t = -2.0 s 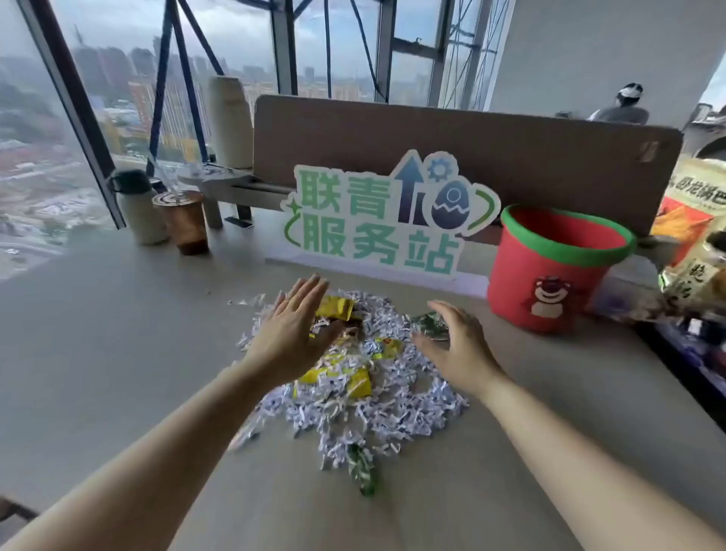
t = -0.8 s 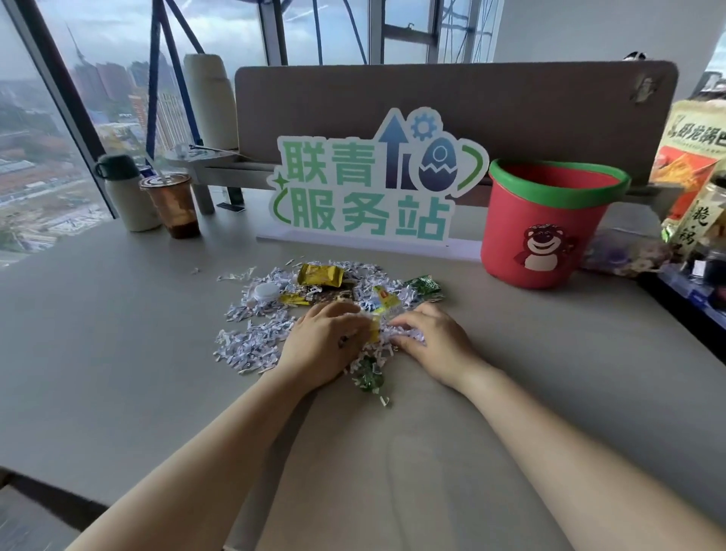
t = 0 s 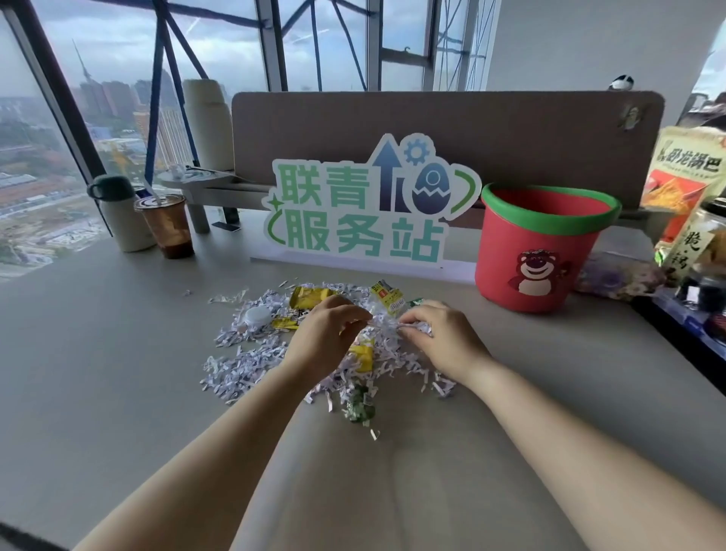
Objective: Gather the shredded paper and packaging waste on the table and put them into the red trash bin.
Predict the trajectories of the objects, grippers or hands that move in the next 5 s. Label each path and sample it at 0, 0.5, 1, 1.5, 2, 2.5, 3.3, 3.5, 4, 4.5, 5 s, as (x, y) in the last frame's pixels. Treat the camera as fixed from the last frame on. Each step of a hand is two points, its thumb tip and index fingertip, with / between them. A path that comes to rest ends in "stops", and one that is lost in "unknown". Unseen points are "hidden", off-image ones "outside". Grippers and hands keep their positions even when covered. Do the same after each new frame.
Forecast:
white shredded paper: (335, 341) (347, 342) (376, 342) (394, 342) (401, 343) (369, 347) (369, 347) (315, 338) (316, 332) (307, 330) (307, 330)
small yellow printed wrapper: (387, 294) (425, 253) (509, 196) (570, 148) (544, 184) hidden hidden hidden hidden hidden hidden
dark green wrapper: (415, 303) (415, 303) (415, 303) (415, 303) (415, 303) (415, 303) (415, 303) (415, 303) (391, 302) (392, 319) (394, 337)
left hand: (363, 322)/(371, 317) (382, 282)/(389, 275) (450, 225)/(459, 222) (519, 163)/(525, 163) (533, 183)/(541, 176) (535, 189)/(540, 186) (353, 334)/(337, 297) (340, 385)/(316, 330) (353, 354)/(342, 321) (347, 356)/(343, 335) (346, 350)/(348, 342)
right hand: (401, 328)/(399, 323) (435, 291)/(433, 285) (520, 227)/(518, 228) (576, 174)/(574, 178) (551, 198)/(543, 199) (544, 197)/(541, 197) (401, 327)/(407, 295) (381, 366)/(394, 309) (372, 338)/(370, 311) (376, 340)/(379, 333) (385, 341)/(390, 337)

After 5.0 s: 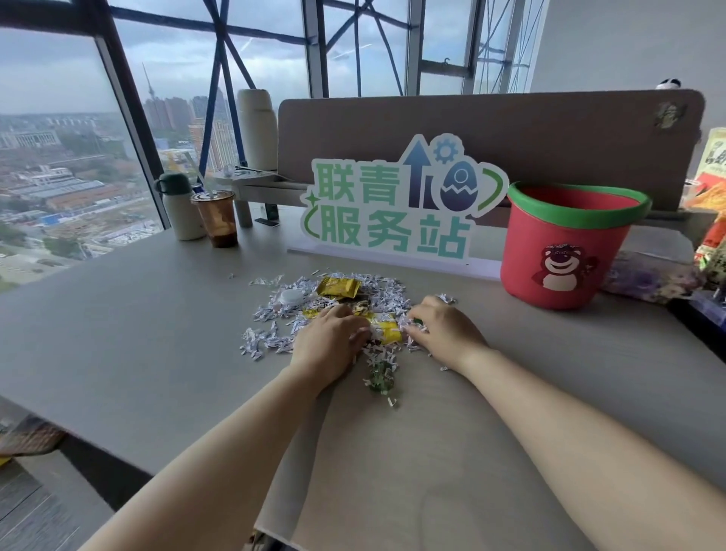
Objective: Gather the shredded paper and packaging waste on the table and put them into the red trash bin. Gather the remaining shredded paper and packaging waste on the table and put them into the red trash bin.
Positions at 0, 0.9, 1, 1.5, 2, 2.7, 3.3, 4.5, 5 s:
white shredded paper: (335, 312) (384, 318) (389, 322) (435, 327) (440, 325) (426, 326) (426, 326) (338, 315) (327, 310)
dark green wrapper: (416, 324) (506, 236) (528, 220) (620, 159) (589, 186) hidden hidden hidden hidden
yellow snack wrapper: (388, 332) (388, 332) (388, 332) (388, 332) (388, 332) (388, 332) (388, 332) (388, 332) (379, 315)
crumpled green wrapper: (380, 381) (380, 381) (380, 381) (380, 381) (380, 381) (380, 381) (380, 381) (380, 381) (371, 350)
left hand: (369, 329)/(371, 322) (451, 231)/(452, 228) (470, 217)/(470, 215) (567, 153)/(571, 159) (560, 176)/(565, 174) (565, 180)/(573, 166) (480, 331)/(460, 297) (382, 355)/(368, 306) (380, 326)/(365, 293)
right hand: (407, 324)/(412, 321) (488, 236)/(496, 238) (510, 219)/(522, 226) (606, 144)/(612, 149) (578, 173)/(582, 180) (614, 173)/(610, 173) (567, 352)/(603, 326) (404, 360)/(429, 310) (389, 320)/(392, 287)

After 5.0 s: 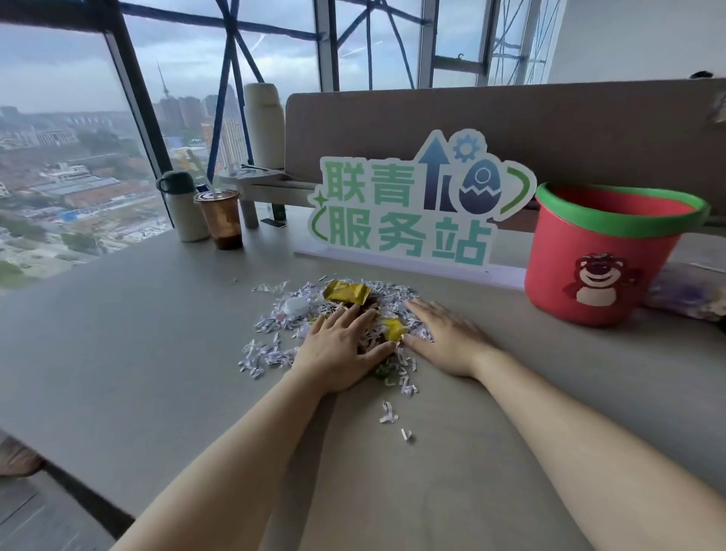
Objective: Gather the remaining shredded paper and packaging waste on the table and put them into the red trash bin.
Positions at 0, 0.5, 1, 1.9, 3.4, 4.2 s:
white shredded paper: (335, 322) (331, 320) (326, 316) (316, 321) (312, 310) (312, 310)
yellow snack wrapper: (391, 329) (395, 330) (396, 330) (479, 285) hidden hidden
crumpled green wrapper: (382, 368) (369, 364) (366, 360) (377, 363) stops
left hand: (392, 343)/(376, 304) (381, 340)/(379, 322) (375, 336)/(378, 331) (476, 263)/(472, 260) (608, 170)/(611, 171) (534, 250)/(529, 234)
right hand: (403, 334)/(406, 297) (408, 337)/(407, 330) (417, 335)/(417, 336) (515, 274)/(515, 278) (615, 189)/(617, 202) (661, 242)/(651, 249)

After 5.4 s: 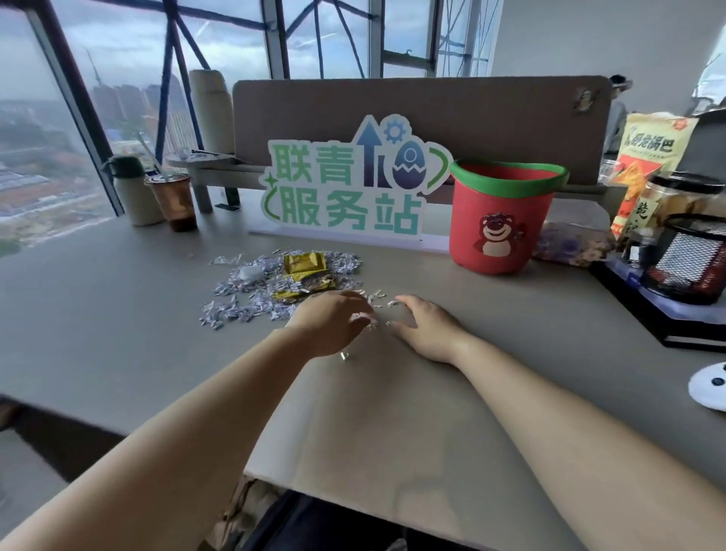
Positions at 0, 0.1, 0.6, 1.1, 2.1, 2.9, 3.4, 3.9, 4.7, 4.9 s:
white shredded paper: (278, 286) (278, 288) (286, 288) (285, 284) (280, 284) (254, 283) stops
long yellow wrapper: (304, 290) (304, 290) (304, 290) (303, 273) (298, 266) (343, 233) (415, 200) (475, 129) (507, 145) hidden
crumpled green wrapper: (323, 309) (323, 309) (323, 309) (328, 293) (316, 288) stops
left hand: (371, 316)/(377, 310) (355, 322)/(357, 301) (306, 318)/(288, 280) (313, 294)/(303, 270) (296, 288)/(295, 287) (337, 251)/(329, 251) (401, 217)/(393, 220) (453, 153)/(445, 159) (492, 158)/(498, 160) (502, 160)/(502, 158)
right hand: (387, 323)/(396, 295) (366, 325)/(378, 294) (323, 326)/(353, 270) (320, 303)/(341, 259) (340, 293)/(344, 291) (388, 256)/(395, 262) (455, 228)/(471, 242) (512, 158)/(519, 170) (518, 158)/(517, 165) (518, 160)/(516, 162)

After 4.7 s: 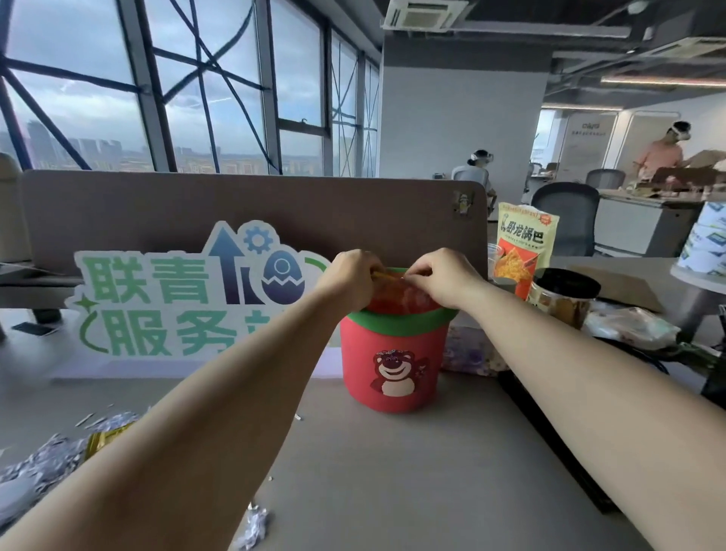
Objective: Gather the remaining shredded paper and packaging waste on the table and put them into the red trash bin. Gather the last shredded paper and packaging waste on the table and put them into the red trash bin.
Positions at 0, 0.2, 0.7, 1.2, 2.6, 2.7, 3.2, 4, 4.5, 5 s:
white shredded paper: (51, 466) (51, 466) (51, 466) (51, 466) (70, 499) (67, 496) (82, 494) (75, 468) (87, 459) (83, 459)
gold square wrapper: (105, 439) (105, 439) (105, 439) (105, 439) (105, 439) (105, 439) (105, 439) (111, 449) (111, 452) (107, 465)
crumpled green wrapper: (107, 543) (107, 543) (107, 543) (107, 543) (107, 543) (107, 543) (107, 543) (107, 502) (116, 482) (122, 477)
left hand: (375, 275)/(383, 275) (387, 278)/(387, 273) (337, 282)/(340, 275) (233, 492)/(231, 462) (198, 513)/(198, 496) (178, 534)/(186, 511) outside (69, 529)/(17, 462) (75, 501)/(59, 459) (64, 505)/(67, 476)
right hand: (404, 274)/(405, 281) (405, 277)/(404, 276) (398, 274)/(390, 273) (317, 474)/(315, 461) (219, 516)/(223, 475) (194, 549)/(212, 487) outside/(183, 504) (69, 538)/(134, 414) (81, 507)/(117, 440) (104, 496)/(114, 461)

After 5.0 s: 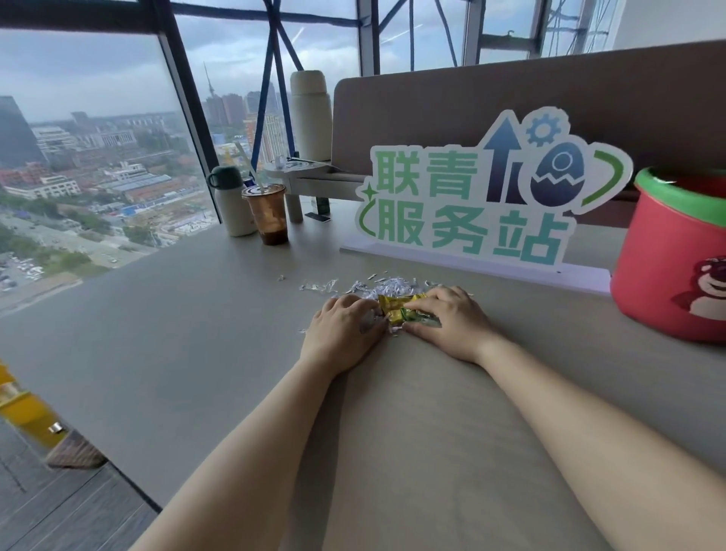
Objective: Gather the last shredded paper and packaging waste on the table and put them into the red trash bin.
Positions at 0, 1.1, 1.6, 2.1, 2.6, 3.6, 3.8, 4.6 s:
white shredded paper: (377, 301) (381, 306) (402, 312) (405, 276) stops
gold square wrapper: (398, 307) (408, 303) (434, 289) (560, 219) outside hidden hidden hidden
crumpled green wrapper: (416, 316) (418, 319) (454, 301) (595, 226) outside hidden hidden hidden
left hand: (385, 320)/(380, 305) (385, 328)/(378, 316) (407, 304)/(399, 289) (524, 239)/(513, 224) outside outside outside (695, 176)/(700, 164)
right hand: (407, 324)/(405, 305) (436, 320)/(416, 302) (465, 305)/(443, 286) (588, 229)/(571, 218) outside outside outside outside

